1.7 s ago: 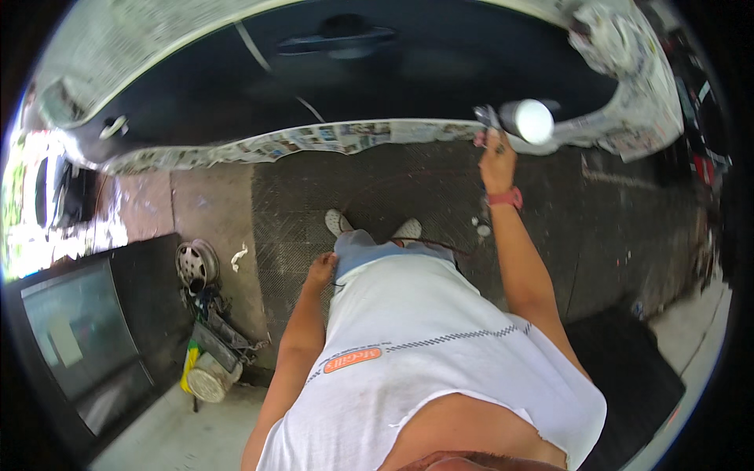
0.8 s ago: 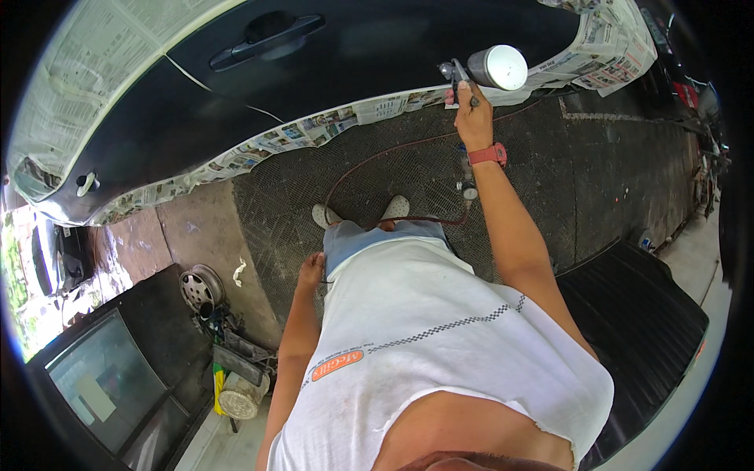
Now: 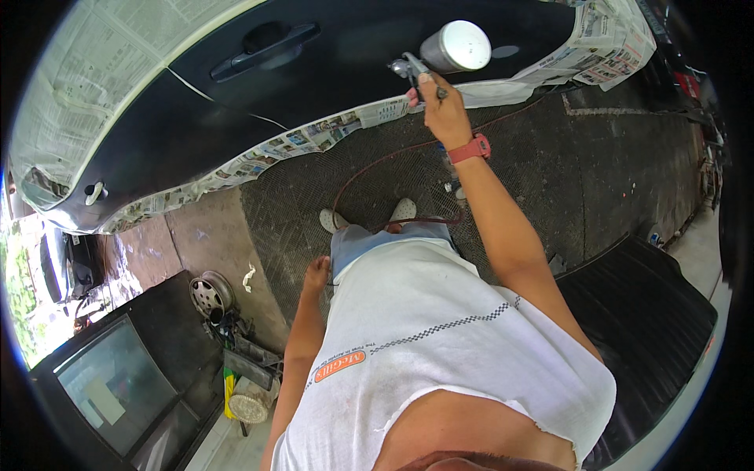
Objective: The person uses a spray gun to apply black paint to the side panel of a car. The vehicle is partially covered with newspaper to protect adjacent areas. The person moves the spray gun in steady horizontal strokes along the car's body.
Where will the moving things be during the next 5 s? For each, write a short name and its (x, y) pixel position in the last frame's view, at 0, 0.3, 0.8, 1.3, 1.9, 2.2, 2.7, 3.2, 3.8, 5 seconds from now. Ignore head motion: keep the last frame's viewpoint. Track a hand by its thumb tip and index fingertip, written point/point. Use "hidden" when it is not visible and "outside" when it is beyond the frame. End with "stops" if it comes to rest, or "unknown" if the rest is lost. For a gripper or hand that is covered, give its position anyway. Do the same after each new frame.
metal spray gun with paint cup: (434, 59) (485, 62) (424, 55) (481, 62) (412, 88) (468, 87) (575, 91) (576, 59) (582, 53) (563, 82)
red air hose: (357, 174) (360, 174) (366, 174) (362, 174) (428, 201) (379, 140) (414, 124) (494, 121) (517, 123) (490, 127)
left hand: (329, 256)/(330, 260) (328, 251)/(326, 253) (328, 250)/(324, 251) (329, 252)/(327, 254) (329, 246)/(325, 248) (329, 248)/(326, 252) (338, 184)/(331, 189) (416, 239)/(410, 245) (426, 234)/(415, 236) (428, 230)/(414, 233)
right hand: (422, 77)/(413, 79) (469, 71)/(459, 72) (415, 72)/(402, 73) (468, 70)/(457, 70) (401, 107)/(401, 92) (452, 99)/(455, 86) (567, 94)/(550, 94) (576, 66)/(557, 66) (580, 60)/(564, 62) (558, 93)/(550, 83)

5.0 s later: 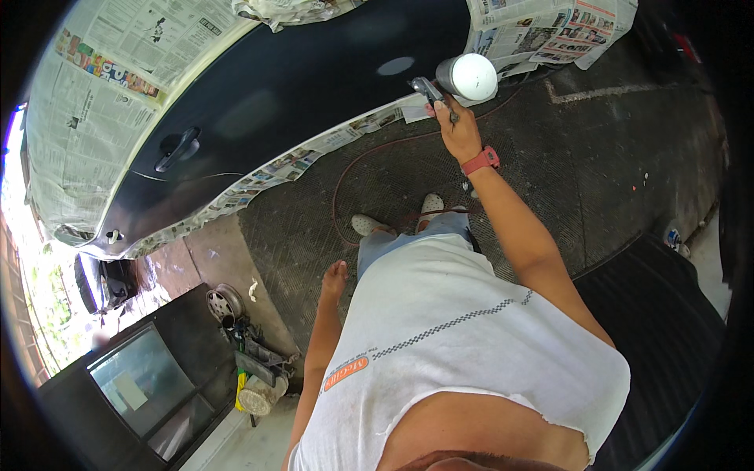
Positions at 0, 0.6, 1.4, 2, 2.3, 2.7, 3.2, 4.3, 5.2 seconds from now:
metal spray gun with paint cup: (449, 85) (457, 78) (426, 100) (451, 95) (419, 101) (458, 96) (421, 106) (416, 104) (430, 98)
red air hose: (345, 173) (347, 172) (339, 184) (329, 194) (335, 182) (337, 181) (341, 174) stops
left hand: (344, 261)/(341, 262) (345, 270)/(343, 270) (344, 276)/(338, 276) (347, 273)/(341, 274) (342, 273)/(337, 274) (341, 274)/(335, 276) (338, 272)/(333, 273) (340, 279)/(335, 277) (342, 269)/(335, 270)
right hand: (437, 103)/(434, 91) (441, 91)/(438, 75) (418, 117)/(420, 110) (435, 110)/(434, 109) (412, 116)/(414, 106) (444, 109)/(449, 100) (412, 121)/(416, 114) (408, 120)/(411, 112) (421, 112)/(421, 106)

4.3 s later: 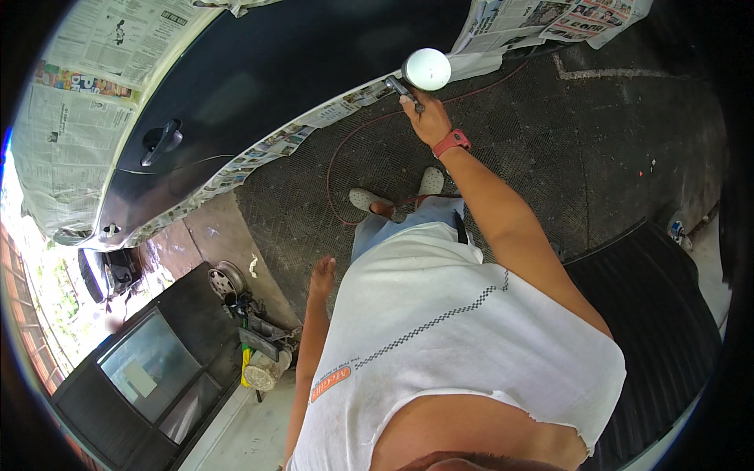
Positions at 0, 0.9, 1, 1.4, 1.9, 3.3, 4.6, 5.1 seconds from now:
metal spray gun with paint cup: (412, 80) (427, 74) (424, 73) (467, 57) (433, 77) (448, 74) (561, 167) (584, 253)
red air hose: (335, 157) (335, 156) (335, 156) (333, 157) (335, 154) (334, 158) (352, 230) (360, 250)
left hand: (336, 260)/(331, 258) (337, 251)/(330, 250) (337, 252)/(330, 250) (339, 254)/(333, 252) (339, 256)/(333, 254) (337, 261)/(331, 259) (362, 247)/(351, 231) (389, 269)/(389, 252)
right hand: (403, 97)/(407, 88) (417, 90)/(417, 82) (415, 90)/(414, 83) (452, 70)/(445, 71) (421, 93)/(424, 75) (435, 87)/(439, 81) (542, 147)/(540, 133) (584, 234)/(575, 217)

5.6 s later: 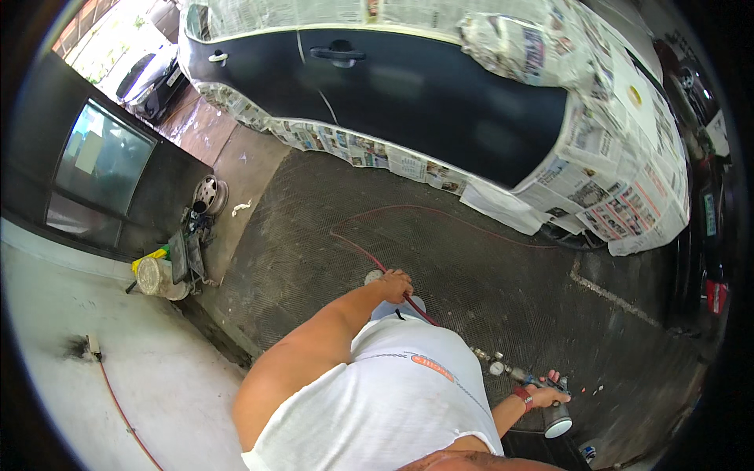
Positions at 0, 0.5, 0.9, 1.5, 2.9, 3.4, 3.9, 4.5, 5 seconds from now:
metal spray gun with paint cup: (554, 403) (604, 420) (646, 406) (683, 337) (688, 312) (690, 310) (698, 309) (713, 264) (717, 227)
red air hose: (379, 265) (473, 298) (523, 314) (560, 330) (558, 393) (571, 395) (609, 366) (625, 324) (649, 278)
left hand: (400, 303)/(409, 295) (484, 333)/(468, 335) (515, 312)/(520, 303) (560, 338)/(557, 329) (563, 395)/(556, 395) (574, 398)/(566, 399) (611, 371)/(602, 373) (627, 333)/(621, 339) (651, 290)/(649, 294)
right hand: (570, 397)/(561, 380) (617, 418)/(616, 401) (655, 401)/(651, 389) (689, 329)/(682, 323) (694, 301)/(684, 297) (694, 302)/(686, 298) (703, 299)/(696, 298) (716, 260)/(710, 256) (719, 224)/(713, 220)

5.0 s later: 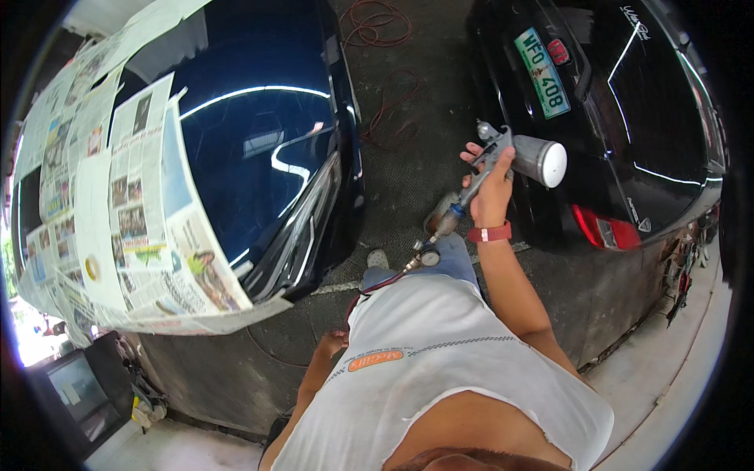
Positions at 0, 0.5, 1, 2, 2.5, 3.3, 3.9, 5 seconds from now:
metal spray gun with paint cup: (511, 153) (508, 20) outside outside outside outside outside outside
red air hose: (351, 306) (402, 207) (407, 129) outside outside outside outside outside
left hand: (349, 331)/(350, 335) (392, 265)/(391, 270) (419, 154)/(420, 157) outside/(400, 5) outside outside outside outside
right hand: (511, 149)/(487, 139) (502, 17)/(481, 19) outside outside outside outside outside outside

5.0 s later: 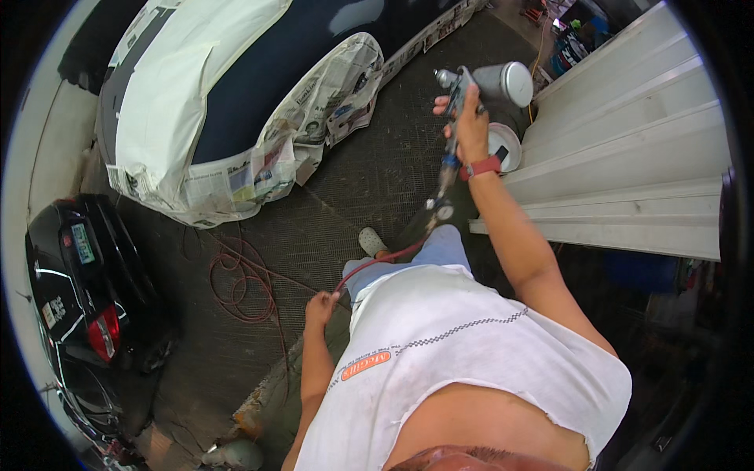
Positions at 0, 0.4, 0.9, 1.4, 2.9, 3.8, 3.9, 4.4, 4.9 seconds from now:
metal spray gun with paint cup: (478, 86) (431, 41) (407, 19) (378, 15) (384, 11) outside (398, 1) (384, 0) outside
red air hose: (346, 278) (362, 232) (393, 183) (409, 161) (411, 198) (409, 192) stops
left hand: (339, 296)/(332, 304) (354, 243)/(344, 253) (403, 197)/(398, 218) (402, 163)/(414, 187) (399, 209)/(399, 220) (396, 202)/(399, 212) stops
right hand: (472, 87)/(446, 92) (422, 49)/(410, 63) (401, 24)/(392, 39) (380, 19)/(375, 35) (386, 17)/(384, 33) (407, 3)/(403, 17) (397, 7)/(395, 22) (385, 5)/(380, 20) outside/(416, 4)

